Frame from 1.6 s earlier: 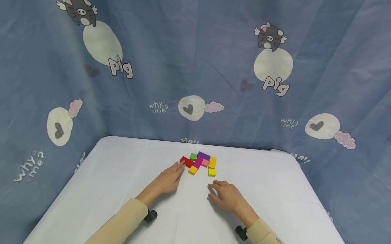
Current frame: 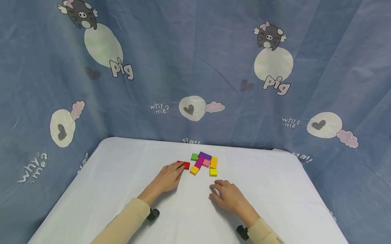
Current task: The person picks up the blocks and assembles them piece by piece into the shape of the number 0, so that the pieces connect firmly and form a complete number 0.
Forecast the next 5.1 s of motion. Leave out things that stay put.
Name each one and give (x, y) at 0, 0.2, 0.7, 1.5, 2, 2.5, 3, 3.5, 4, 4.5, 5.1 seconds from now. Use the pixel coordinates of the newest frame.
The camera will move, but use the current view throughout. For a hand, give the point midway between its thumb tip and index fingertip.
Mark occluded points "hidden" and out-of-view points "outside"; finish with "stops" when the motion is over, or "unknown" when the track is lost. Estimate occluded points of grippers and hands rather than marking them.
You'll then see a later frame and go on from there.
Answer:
red rectangular block: (183, 165) (182, 167) (182, 170) (181, 173) (181, 178) (187, 184) (188, 186) (190, 190) (191, 194) (193, 198) (193, 199)
yellow square block: (213, 172) (213, 172) (213, 172) (214, 173) (213, 173) (213, 173) (211, 175) (211, 177) (211, 177) (210, 180) (209, 181)
left hand: (178, 170) (177, 171) (176, 172) (175, 175) (175, 180) (180, 185) (180, 186) (181, 189) (181, 193) (183, 197) (183, 199)
right hand: (204, 191) (205, 190) (204, 185) stops

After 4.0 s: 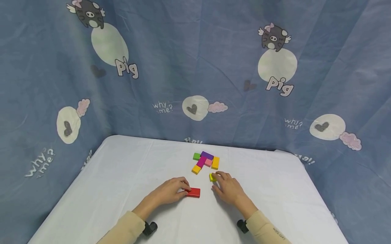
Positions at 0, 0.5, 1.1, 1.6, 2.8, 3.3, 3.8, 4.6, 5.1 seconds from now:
red rectangular block: (193, 192) (195, 196) (195, 198) (195, 198) (195, 201) stops
yellow square block: (213, 177) (212, 179) (211, 181) (211, 182) (211, 183) (210, 186) (208, 187) (206, 190) (205, 192)
left hand: (183, 192) (185, 196) (185, 197) (185, 198) (186, 201) stops
right hand: (206, 180) (208, 181) (207, 181) (206, 182) (204, 183) (203, 183) (202, 185) (199, 188) (198, 190)

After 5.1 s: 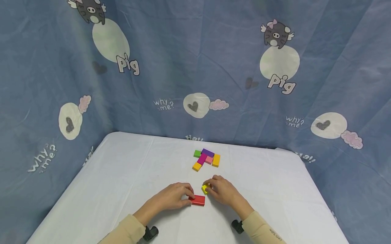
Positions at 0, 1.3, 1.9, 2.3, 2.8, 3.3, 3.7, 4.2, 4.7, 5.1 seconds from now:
small orange square block: (197, 166) (197, 166) (197, 166) (197, 166) (197, 166) (196, 168) (194, 169) (192, 170) (190, 176) (191, 176)
left hand: (188, 201) (188, 201) (187, 194) (184, 187) (187, 175) (188, 174) (188, 176) stops
right hand: (199, 187) (197, 189) (202, 185) (201, 189) (195, 201) (195, 203) stops

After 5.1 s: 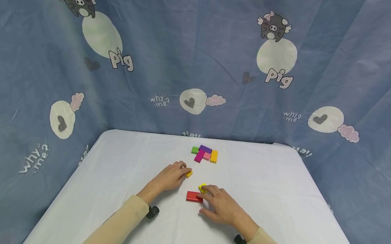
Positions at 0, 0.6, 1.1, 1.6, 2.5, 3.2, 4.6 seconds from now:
small orange square block: (188, 174) (188, 177) (188, 180) (188, 181) (188, 183) stops
left hand: (183, 173) (180, 177) (183, 181) (183, 181) (183, 183) (183, 185) (182, 187)

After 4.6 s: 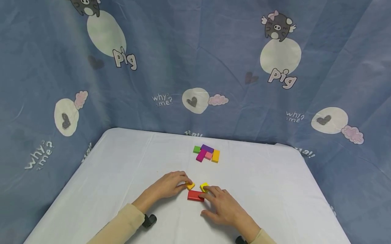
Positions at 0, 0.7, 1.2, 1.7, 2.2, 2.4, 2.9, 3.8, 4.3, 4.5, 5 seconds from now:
left hand: (184, 186) (182, 186) (186, 196) (186, 199) stops
right hand: (194, 202) (197, 197) (198, 198) (198, 198) (205, 182) (208, 176) (210, 171) stops

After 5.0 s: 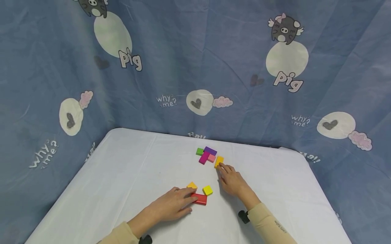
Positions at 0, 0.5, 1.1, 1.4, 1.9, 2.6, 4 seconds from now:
long orange rectangular block: (219, 163) (219, 165) (217, 168) (217, 168) (216, 169) hidden (212, 177)

